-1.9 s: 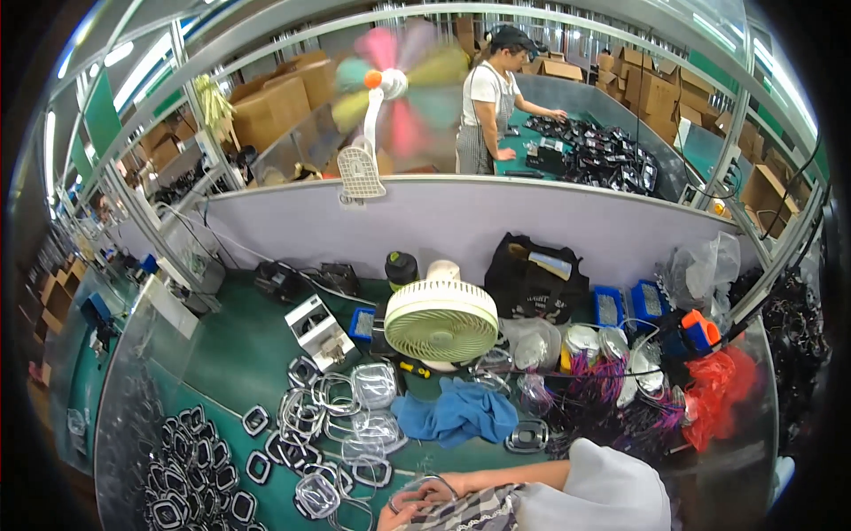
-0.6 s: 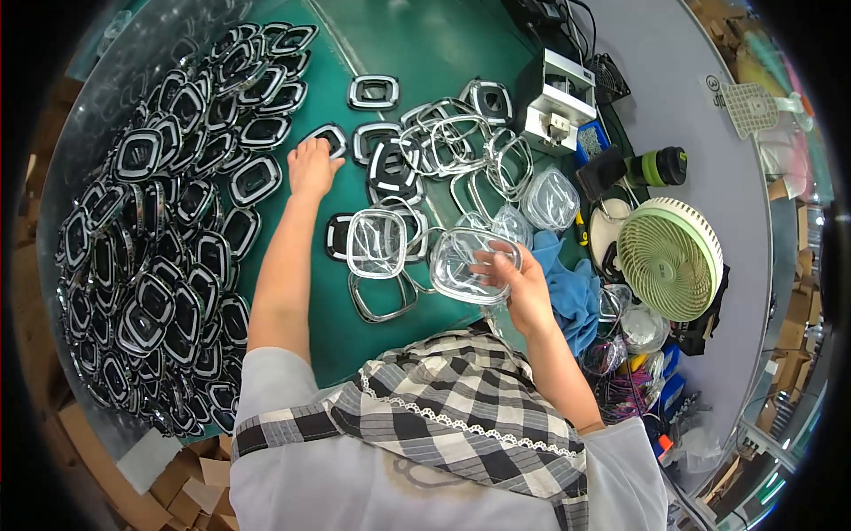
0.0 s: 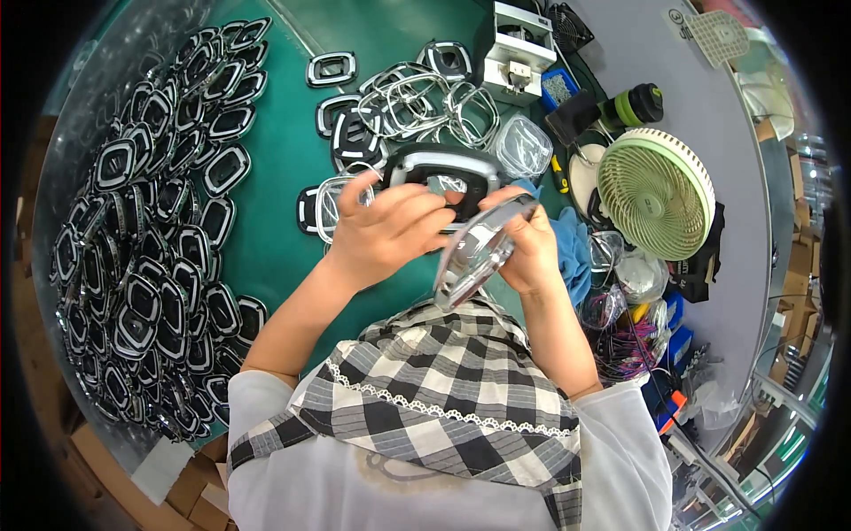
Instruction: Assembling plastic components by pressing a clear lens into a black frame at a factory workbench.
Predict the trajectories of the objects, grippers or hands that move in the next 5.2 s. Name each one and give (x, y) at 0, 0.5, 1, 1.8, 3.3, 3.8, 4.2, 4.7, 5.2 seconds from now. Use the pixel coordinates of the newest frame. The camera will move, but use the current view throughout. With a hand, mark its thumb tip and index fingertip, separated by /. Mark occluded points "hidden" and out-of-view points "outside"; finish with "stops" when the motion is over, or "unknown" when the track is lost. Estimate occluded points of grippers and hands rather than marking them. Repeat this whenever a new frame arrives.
black frame with white trim: (443, 177) (541, 267) (607, 362) (494, 308) (508, 263) (468, 261) (384, 256) (194, 115) (242, 63)
clear lens with chrome rim: (481, 250) (507, 305) (492, 302) (491, 323) (491, 259) (467, 259) (381, 261) (194, 117) (240, 66)
left hand: (442, 233)/(435, 202) (435, 228)/(436, 189) (447, 273)/(446, 269) (456, 209)/(458, 208) (422, 215)/(434, 195) (433, 222)/(439, 209) (399, 221)/(398, 214) (194, 117)/(198, 128) (329, 165)/(319, 144)
right hand: (511, 214)/(488, 202) (528, 263)/(520, 242) (529, 308)/(531, 287) (477, 266)/(466, 262) (527, 228)/(528, 211) (493, 232)/(517, 213) (456, 227)/(459, 200) (470, 269)/(464, 249) (471, 284)/(467, 266)

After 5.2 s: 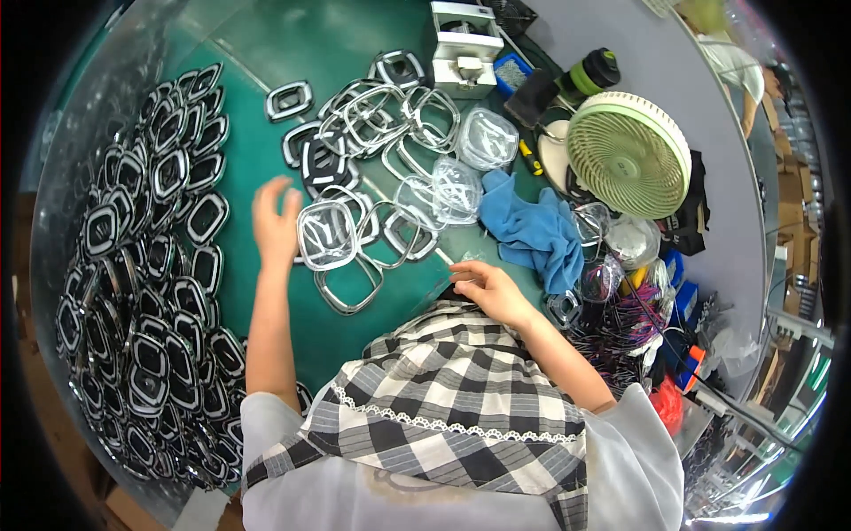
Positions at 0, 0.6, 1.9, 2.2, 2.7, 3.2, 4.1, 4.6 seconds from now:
clear plastic lens: (455, 190) (473, 249) (522, 227) (555, 208) (553, 221) (554, 223) (598, 244) (614, 256)
chrome ring: (432, 119) (432, 119) (426, 141) (502, 164) (495, 193) (526, 205) (576, 228) (588, 242)
left hand: (298, 199)/(285, 180) (437, 278)/(441, 273) (404, 155)/(393, 148) (455, 182)/(462, 191) (443, 209)/(459, 226) (455, 212)/(466, 225) (510, 219)/(516, 238) (546, 221)/(541, 237)
right hand: (459, 286)/(452, 269) (480, 256)/(449, 252) (530, 228)/(518, 224) (568, 206)/(549, 197) (547, 216)/(529, 205) (562, 223)/(543, 211) (601, 246)/(586, 233) (606, 259)/(592, 246)

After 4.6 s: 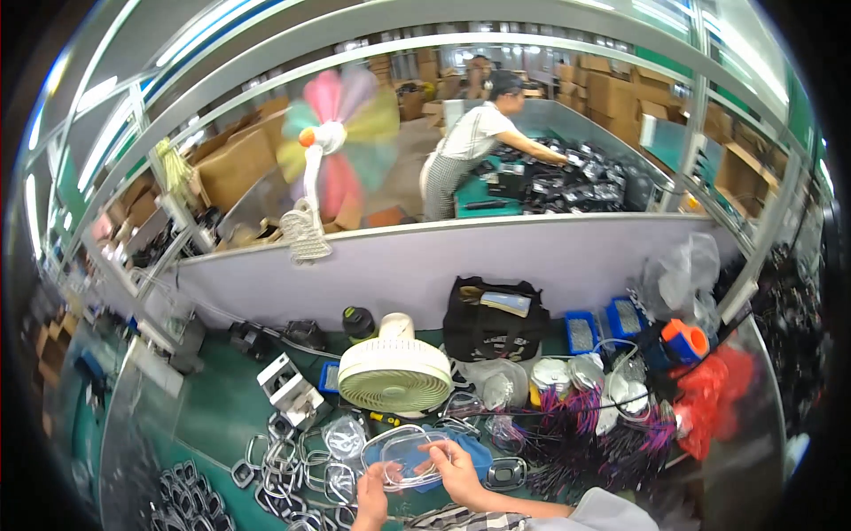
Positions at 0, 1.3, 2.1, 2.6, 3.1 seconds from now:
clear plastic lens: (406, 457) (400, 455) (385, 476) (353, 492) (346, 495)
chrome ring: (402, 457) (398, 456) (378, 478) (343, 495) (336, 498)
left hand: (367, 469)/(395, 470) (368, 463)/(387, 463) (356, 483)/(378, 478) (313, 505)/(349, 491) (323, 503)/(345, 494)
right hand: (430, 451)/(421, 450) (421, 451)/(417, 440) (394, 470)/(393, 457) (364, 484)/(363, 473) (354, 488)/(350, 476)

